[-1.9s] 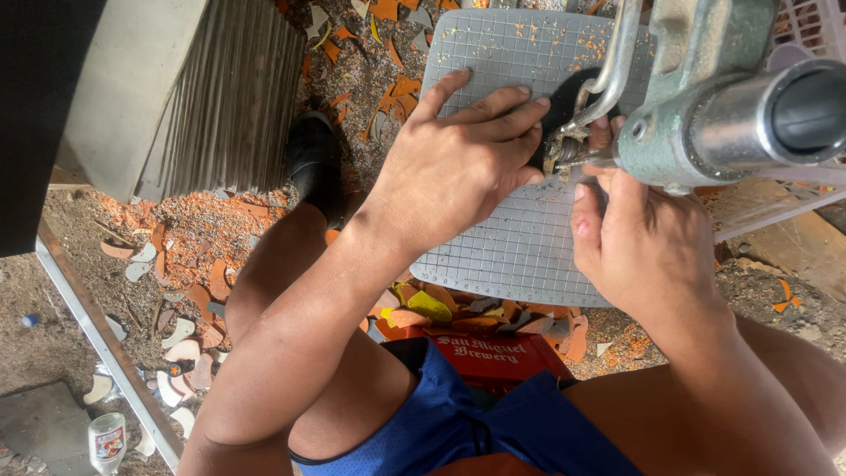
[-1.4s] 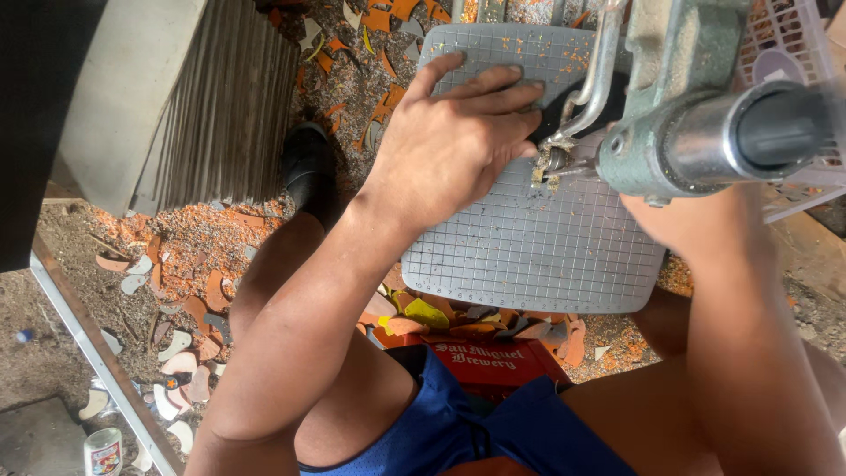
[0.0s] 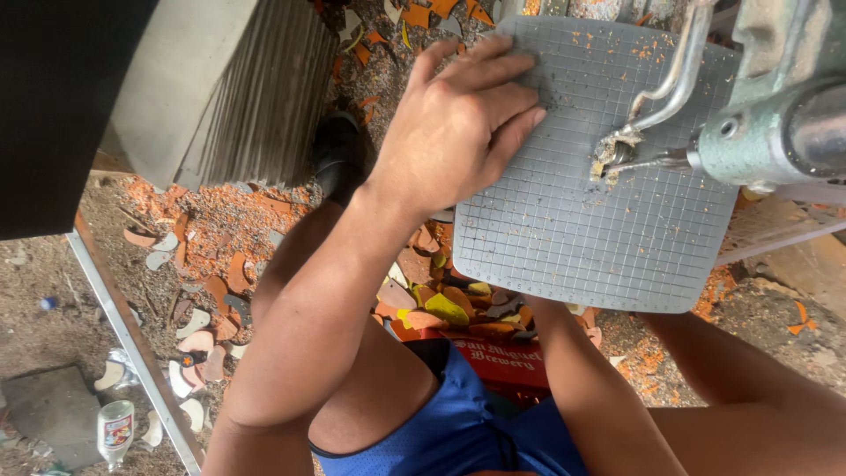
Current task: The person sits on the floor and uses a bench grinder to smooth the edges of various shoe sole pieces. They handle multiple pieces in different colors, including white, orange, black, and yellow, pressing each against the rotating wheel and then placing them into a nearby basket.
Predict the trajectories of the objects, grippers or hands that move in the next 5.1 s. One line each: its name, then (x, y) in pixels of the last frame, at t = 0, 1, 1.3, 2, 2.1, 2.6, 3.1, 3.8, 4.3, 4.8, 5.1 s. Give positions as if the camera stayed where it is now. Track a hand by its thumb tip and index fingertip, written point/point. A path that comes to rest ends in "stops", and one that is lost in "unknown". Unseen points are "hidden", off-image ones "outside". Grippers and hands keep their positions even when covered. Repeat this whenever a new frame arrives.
white sole piece: hidden (610, 230) (598, 226) (601, 218) (601, 219) (599, 216) (598, 215) (595, 207) (594, 199) (588, 188) (587, 182)
left hand: (532, 120)/(529, 106) (561, 237)/(576, 204) (564, 246)/(562, 213) (564, 235)/(564, 210) (564, 234)/(564, 210) (562, 231)/(562, 209) (571, 231)/(569, 197) (562, 212)/(560, 184) (565, 197)/(561, 171) (567, 190)/(566, 146) (564, 181)/(560, 134)
right hand: (496, 261)/(484, 245) (632, 281)/(633, 227) (630, 284)/(616, 241) (627, 273)/(615, 231) (627, 273)/(615, 231) (629, 267)/(615, 229) (626, 264)/(609, 223) (612, 251)/(623, 203) (596, 255)/(656, 158) (585, 252)/(635, 174) (582, 247)/(634, 169)

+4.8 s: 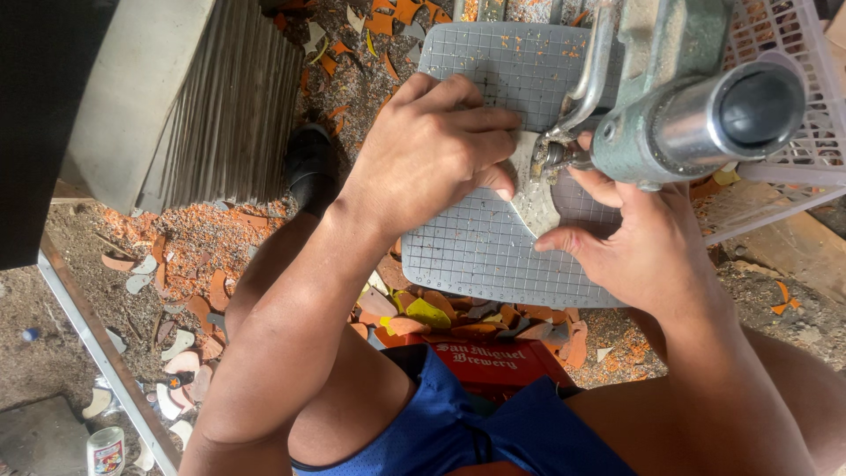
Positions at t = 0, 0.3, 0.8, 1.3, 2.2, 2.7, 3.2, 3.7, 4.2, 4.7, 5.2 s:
white sole piece: (531, 189) (530, 183) (529, 171) (530, 162) (531, 145) (534, 136) (543, 118) (545, 114) (548, 113) (551, 105) (542, 35)
left hand: (509, 193)/(504, 150) (507, 184)/(498, 139) (506, 172)/(495, 127) (509, 161)/(501, 109) (525, 219)/(502, 173) (521, 209)/(505, 174) (519, 194)/(511, 155) (515, 186)/(517, 148) (514, 184)/(517, 154) (517, 175)/(530, 119) (504, 107)/(522, 65)
right hand: (536, 251)/(576, 172) (533, 246)/(575, 166) (530, 239)/(575, 162) (520, 227)/(569, 158) (554, 214)/(587, 162) (565, 214)/(575, 177) (559, 212)/(575, 171) (558, 210)/(575, 167) (558, 209)/(576, 165) (558, 197)/(571, 178) (575, 176)/(581, 165)

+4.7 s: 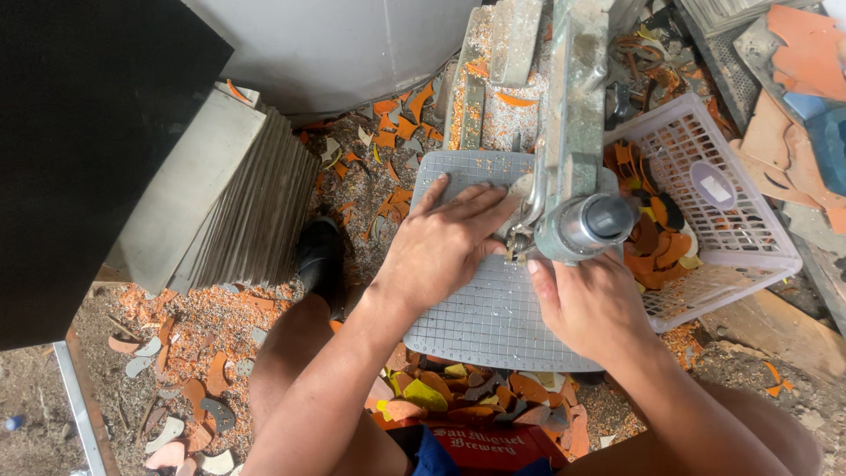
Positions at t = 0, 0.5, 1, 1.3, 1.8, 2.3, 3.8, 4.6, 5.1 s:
white sole piece: (521, 200) (509, 151) (441, 251) (577, 360) (638, 191) stops
left hand: (499, 252)/(507, 208) (486, 199)/(498, 169) (426, 278)/(421, 225) (548, 375)/(562, 345) (480, 278)/(476, 269) (468, 274)/(459, 270) (490, 320)/(476, 297) (487, 309)/(476, 291) (477, 294)/(470, 281)
right hand: (535, 269)/(545, 254) (549, 252)/(553, 243) (664, 224)/(669, 218) (596, 367)/(586, 348) (561, 345)/(576, 345) (550, 393)/(533, 381) (540, 340)/(523, 294) (547, 326)/(525, 281) (536, 323)/(522, 275)

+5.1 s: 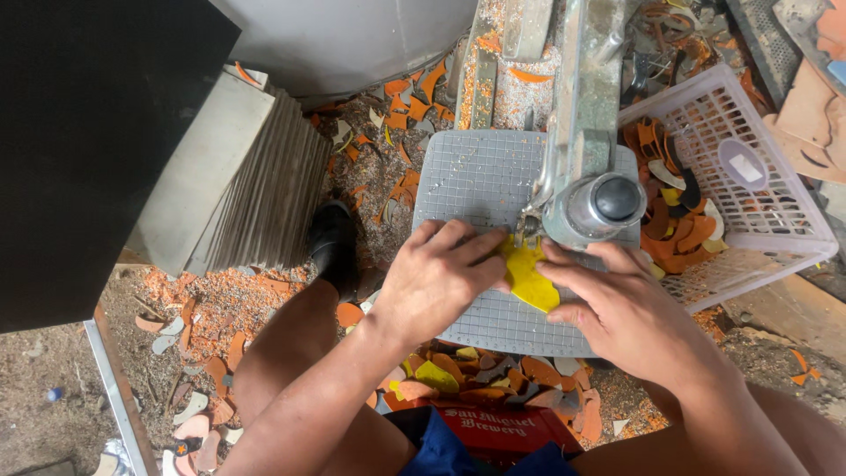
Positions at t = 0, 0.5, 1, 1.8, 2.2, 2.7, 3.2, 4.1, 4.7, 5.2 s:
yellow sole piece: (529, 275) (526, 269) (522, 260) (520, 244) (518, 233) (518, 226) (515, 219) (525, 201) (528, 195) (527, 172)
left hand: (496, 286)/(489, 272) (497, 274)/(488, 261) (495, 265)/(489, 244) (495, 244)/(493, 212) (498, 235)/(493, 202) (500, 225)/(493, 193) (516, 279)/(495, 231) (509, 257)/(502, 223) (506, 252)/(508, 217) (501, 212)/(517, 171)
right hand: (558, 316)/(543, 266) (551, 314)/(544, 263) (540, 309)/(545, 263) (528, 295)/(548, 270) (518, 290)/(554, 269) (512, 281)/(550, 263) (544, 279)/(549, 239) (542, 270)/(548, 235) (540, 270)/(548, 236) (554, 262)/(556, 239)

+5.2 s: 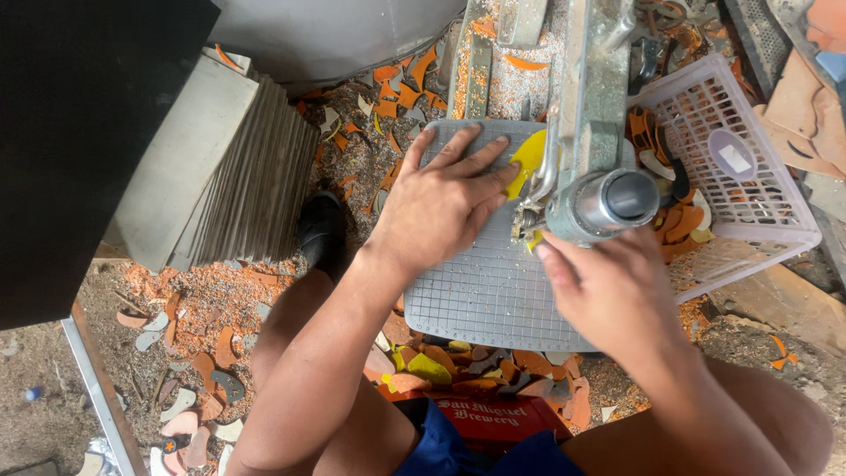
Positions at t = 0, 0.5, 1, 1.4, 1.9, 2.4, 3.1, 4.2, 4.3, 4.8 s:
yellow sole piece: (527, 159) (564, 146) (701, 213) stops
orange sole piece: hidden hidden hidden hidden (508, 378) (522, 270) (519, 281) (533, 268) stops
small yellow offcut: (534, 239) (547, 241) (547, 241) (547, 241) (547, 241) (556, 237) hidden hidden hidden hidden
left hand: (500, 199)/(517, 157) (465, 169)/(461, 112) (451, 185)/(446, 143) (447, 185)/(443, 150) (443, 190)/(442, 155) (486, 279)/(483, 260) (483, 302)/(491, 275) (514, 298)/(503, 272) (512, 297)/(504, 271) (499, 283)/(502, 258)
right hand: (552, 250)/(554, 226) (635, 172)/(647, 129) (509, 327)/(517, 309) (482, 308)/(488, 298) (541, 405)/(525, 388) (576, 247)/(582, 215) (555, 341)/(535, 314) (566, 320)/(562, 280) (566, 319)/(563, 279) (563, 313)/(558, 273)

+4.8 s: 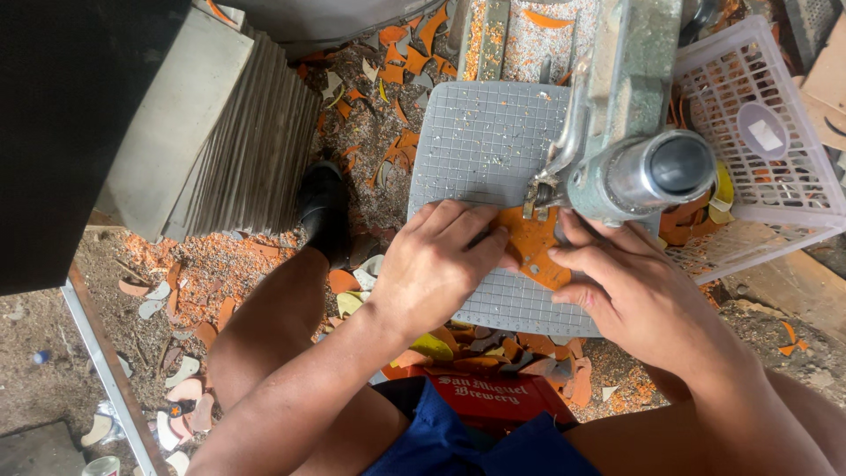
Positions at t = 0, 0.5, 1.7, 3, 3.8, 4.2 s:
orange sole piece: (534, 246) (531, 239) (522, 221) (523, 187) (541, 163) (546, 160)
left hand: (496, 266)/(500, 239) (501, 256)/(493, 227) (499, 224)/(498, 188) (527, 250)/(502, 216) (520, 234)/(502, 207) (517, 227)/(510, 193)
right hand: (565, 298)/(561, 255) (551, 293)/(556, 252) (529, 273)/(551, 236) (558, 251)/(561, 212) (549, 243)/(562, 211) (550, 241)/(562, 210)

